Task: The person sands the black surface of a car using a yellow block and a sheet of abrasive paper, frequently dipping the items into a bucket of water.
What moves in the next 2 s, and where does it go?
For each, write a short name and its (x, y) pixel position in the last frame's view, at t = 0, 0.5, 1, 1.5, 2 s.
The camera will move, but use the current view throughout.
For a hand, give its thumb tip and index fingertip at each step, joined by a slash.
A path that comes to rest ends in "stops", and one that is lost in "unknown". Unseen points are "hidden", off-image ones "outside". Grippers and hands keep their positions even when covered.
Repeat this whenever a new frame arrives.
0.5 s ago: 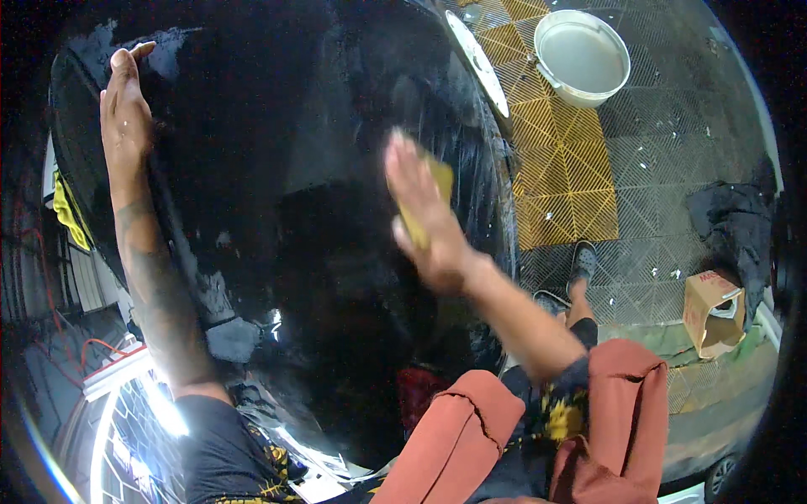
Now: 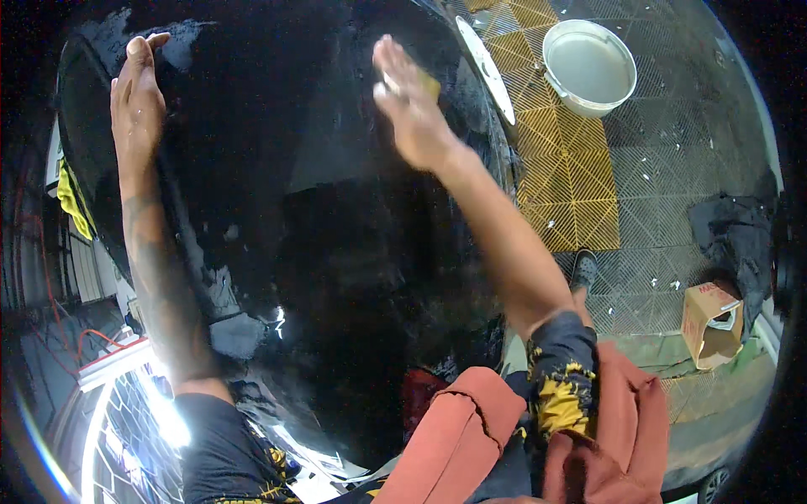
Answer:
yellow sanding block with abrasive paper: (419, 87) (439, 166) (463, 216) (483, 165) (485, 144)
right hand: (378, 131)/(387, 72) (404, 185)/(405, 123) (428, 218)/(433, 161) (459, 182)/(454, 142) (461, 163)/(466, 121)

